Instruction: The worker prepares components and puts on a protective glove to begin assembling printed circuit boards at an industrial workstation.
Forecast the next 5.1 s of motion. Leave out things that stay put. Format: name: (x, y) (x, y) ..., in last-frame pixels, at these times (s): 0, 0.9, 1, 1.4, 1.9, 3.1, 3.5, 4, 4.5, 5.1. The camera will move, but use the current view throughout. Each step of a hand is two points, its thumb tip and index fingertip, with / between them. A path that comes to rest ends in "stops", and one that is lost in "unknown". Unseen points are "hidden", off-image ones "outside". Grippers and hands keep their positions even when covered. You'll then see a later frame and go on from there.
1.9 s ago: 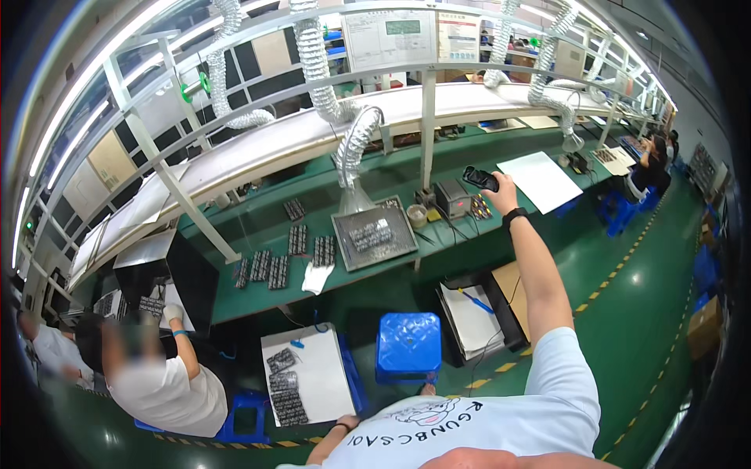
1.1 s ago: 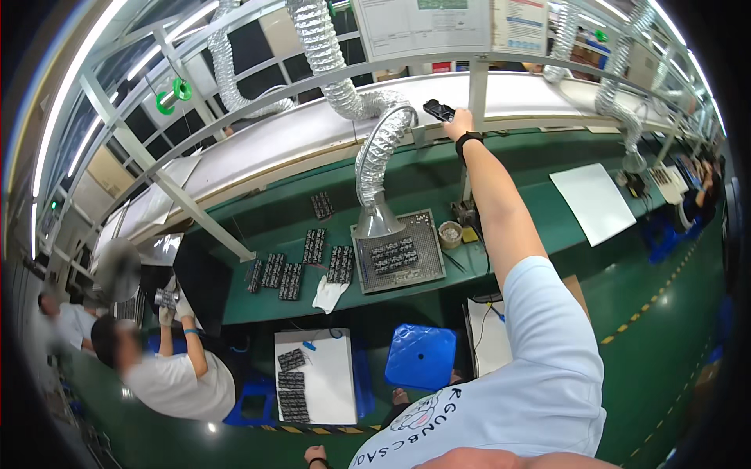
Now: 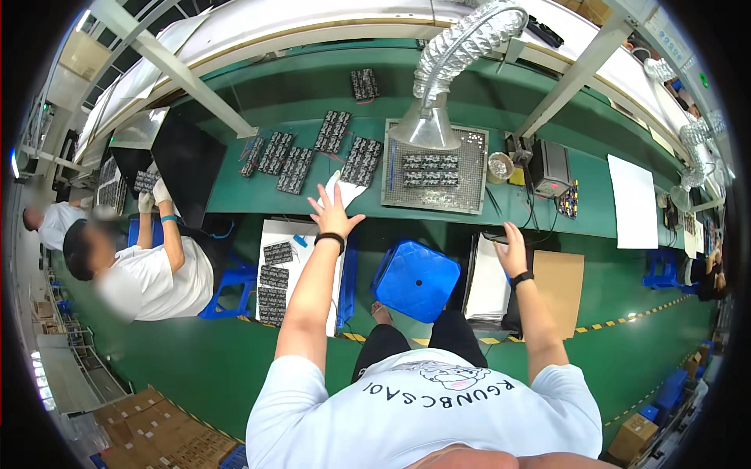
blue plastic stool: (417, 280) (417, 280) (417, 280) (417, 280) (411, 290) (413, 256) (413, 256) hidden hidden hidden
left hand: (359, 219)/(333, 183) (362, 231)/(328, 196) (361, 230)/(327, 196) (363, 230)/(329, 197) (357, 241)/(324, 207) (342, 229)/(321, 191) (328, 195)/(315, 171) (339, 204)/(321, 173) (345, 195)/(325, 169) (324, 202)/(315, 202)
right hand: (496, 244)/(506, 223) (471, 246)/(486, 215) (471, 246)/(485, 215) (472, 248)/(484, 216) (447, 281)/(446, 269) (475, 274)/(479, 267) (475, 321)/(477, 316) (479, 276)/(480, 275) (483, 275)/(482, 278) (451, 218)/(452, 214)

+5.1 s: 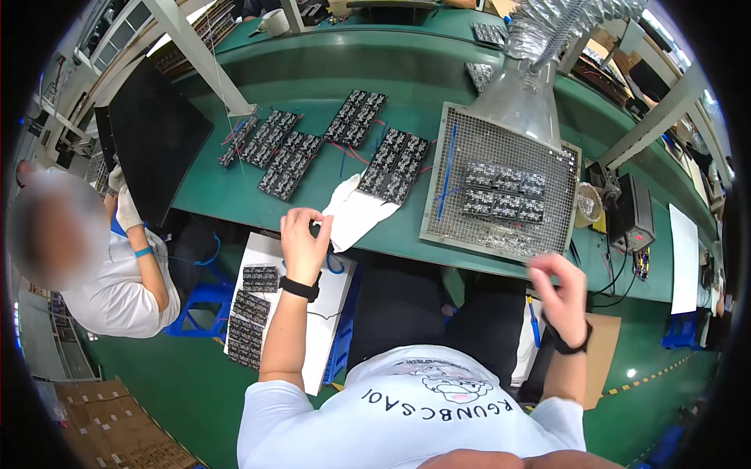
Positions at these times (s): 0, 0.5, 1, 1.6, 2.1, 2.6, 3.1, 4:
black circuit board panel: (480, 77) (480, 77) (480, 77) hidden hidden (601, 209) (299, 299) (285, 337)
left hand: (330, 219)/(316, 217) (348, 243)/(348, 238) (351, 265)/(345, 247) (335, 225)/(346, 218) (324, 289)/(313, 275) (343, 309)/(342, 304) (332, 326)/(329, 318) (342, 329)/(340, 315)
right hand: (533, 272)/(534, 266) (356, 241)/(356, 222) (457, 246)/(448, 225) (514, 109)/(531, 98) (556, 98)/(558, 84) (619, 267)/(626, 200) (338, 329)/(309, 269) (292, 329)/(309, 297)

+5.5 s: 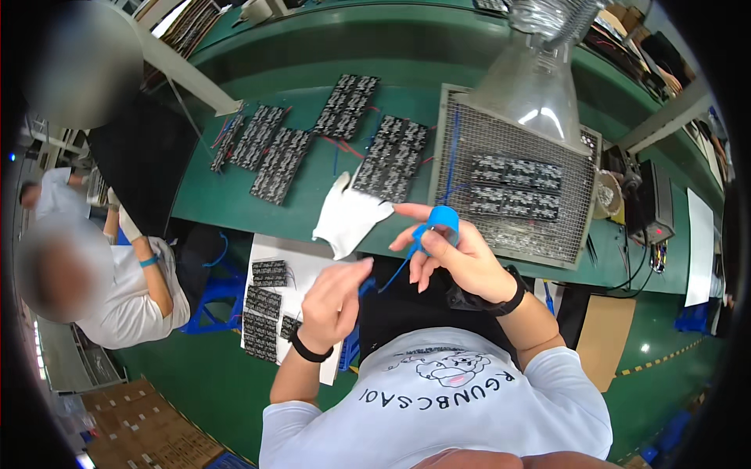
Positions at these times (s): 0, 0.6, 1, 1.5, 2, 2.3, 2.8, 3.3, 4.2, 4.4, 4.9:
blue anti-static wrist strap: (439, 224) (431, 210) (413, 214) (415, 224) (410, 237) (416, 237) (422, 248) (410, 247) (318, 301) (326, 307) (340, 294)
left hand: (356, 289)/(369, 267) (410, 230)/(393, 203) (386, 238)/(372, 215) (381, 238)/(365, 209) (386, 235)/(377, 219) (394, 240)/(385, 223) (411, 254)/(402, 222) (388, 253)/(385, 236) (376, 262)/(302, 217) (309, 266)/(295, 220) (314, 239)/(306, 225)
right hand: (421, 238)/(398, 209) (435, 237)/(434, 219) (407, 237)/(405, 231) (408, 241)/(406, 222) (409, 248)/(405, 230) (415, 243)/(410, 235) (420, 246)/(417, 244) (424, 258)/(411, 238) (332, 324)/(333, 311) (342, 311)/(344, 298) (340, 310)/(339, 299)

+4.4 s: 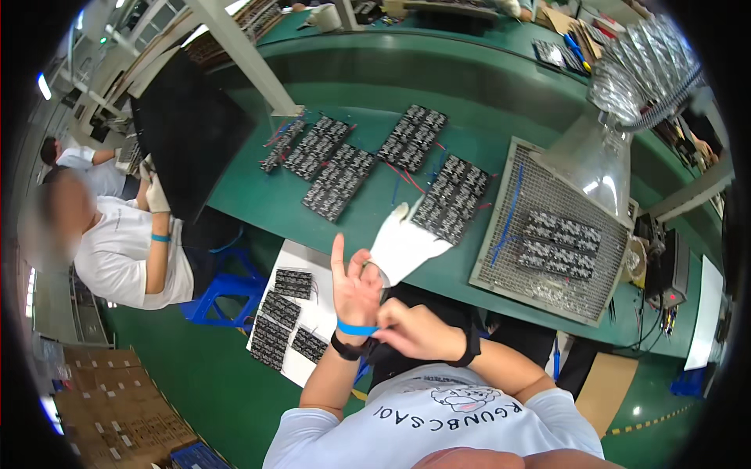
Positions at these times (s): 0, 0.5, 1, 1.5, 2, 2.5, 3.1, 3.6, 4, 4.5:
white fabric glove: (405, 245) (405, 245) (405, 245) (405, 245) (405, 245) (405, 245) (405, 245) (405, 245) (405, 245) (390, 229)
blue anti-static wrist strap: (357, 328) (362, 325) (376, 320) (373, 332) hidden hidden hidden hidden hidden hidden
left hand: (358, 287)/(348, 238) (363, 261)/(356, 245) (349, 259)/(367, 250) (401, 276)/(361, 254) (372, 272)/(348, 262) (359, 275)/(360, 266) (401, 276)/(415, 271) (385, 266)/(398, 250) (362, 274)/(357, 261) (367, 262)/(371, 240)
right hand: (378, 336)/(383, 324) (377, 335)/(379, 324) (399, 322)/(399, 310) (397, 341)/(395, 333) (437, 311)/(436, 302) (408, 329)/(400, 321) (408, 325)/(400, 327) (401, 324)/(396, 320) (397, 312)/(396, 296) (392, 248)/(393, 239)

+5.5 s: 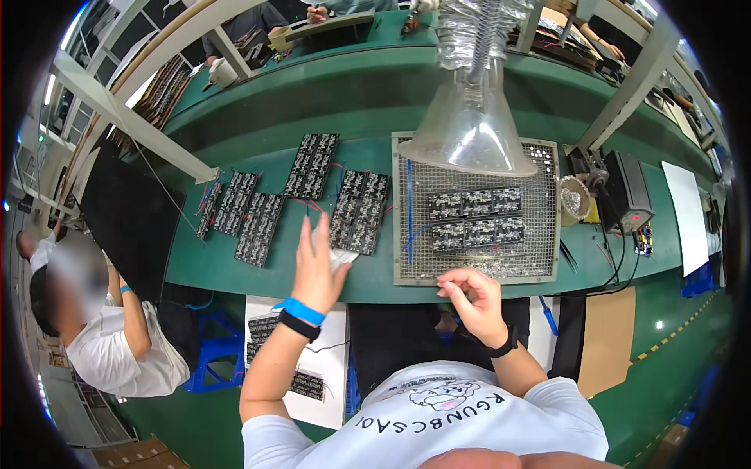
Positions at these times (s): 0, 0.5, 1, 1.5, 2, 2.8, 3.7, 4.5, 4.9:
white fabric glove: (340, 258) (407, 296) (571, 249) (562, 248) (561, 249) (416, 224) hidden hidden hidden
translucent plastic glove: hidden hidden hidden hidden hidden (319, 233) (287, 246) (305, 271) (477, 252)
left hand: (342, 262)/(327, 219) (396, 298)/(399, 268) (366, 155)/(403, 175) (376, 162)/(407, 178) (352, 165)/(393, 182) (272, 261)/(264, 244) (260, 257)/(273, 250) (292, 287)/(291, 282) (356, 284)/(349, 249)
right hand: (445, 286)/(440, 279) (418, 313)/(420, 271) (576, 249)/(585, 240) (563, 249)/(568, 239) (563, 249)/(568, 238) (433, 227)/(426, 206) (386, 222)/(398, 208) (328, 304)/(310, 259) (492, 272)/(479, 247)

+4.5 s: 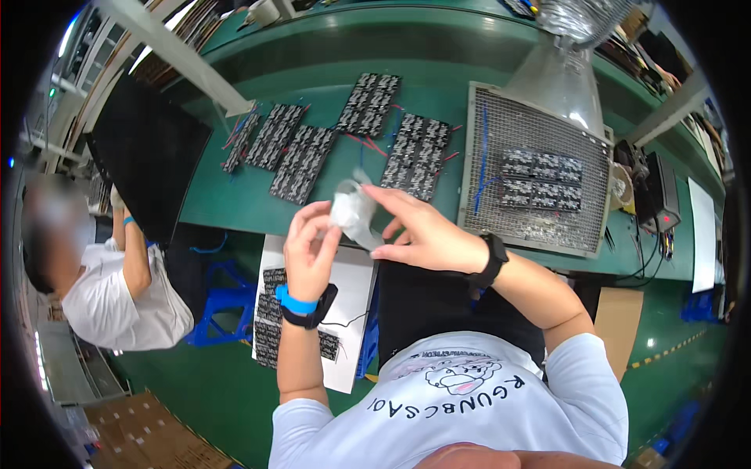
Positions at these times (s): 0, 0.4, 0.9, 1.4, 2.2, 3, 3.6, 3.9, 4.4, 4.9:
translucent plastic glove: (354, 212) (538, 214) (591, 243) (618, 196) (559, 187) hidden hidden (611, 202) (618, 283) (574, 265)
metal mesh tray holding circuit boards: (536, 172) (536, 172) (532, 174) (549, 157) (487, 122) (506, 133) (527, 141) (533, 143) (533, 166) (511, 173)
left hand: (335, 231)/(334, 224) (414, 231)/(405, 194) (432, 192)/(417, 183) (449, 118)/(454, 134) (453, 100)/(458, 110) (459, 105)/(462, 115) (449, 105)/(455, 118) (451, 108)/(459, 123) (445, 160)/(451, 164) (421, 183)/(415, 168)
right hand: (380, 251)/(365, 199) (552, 235)/(546, 208) (585, 246)/(593, 235) (619, 206)/(620, 195) (564, 212)/(566, 209) (565, 154)/(572, 132) (584, 149)/(586, 136) (626, 207)/(617, 190) (633, 287)/(626, 276) (575, 277)/(581, 273)

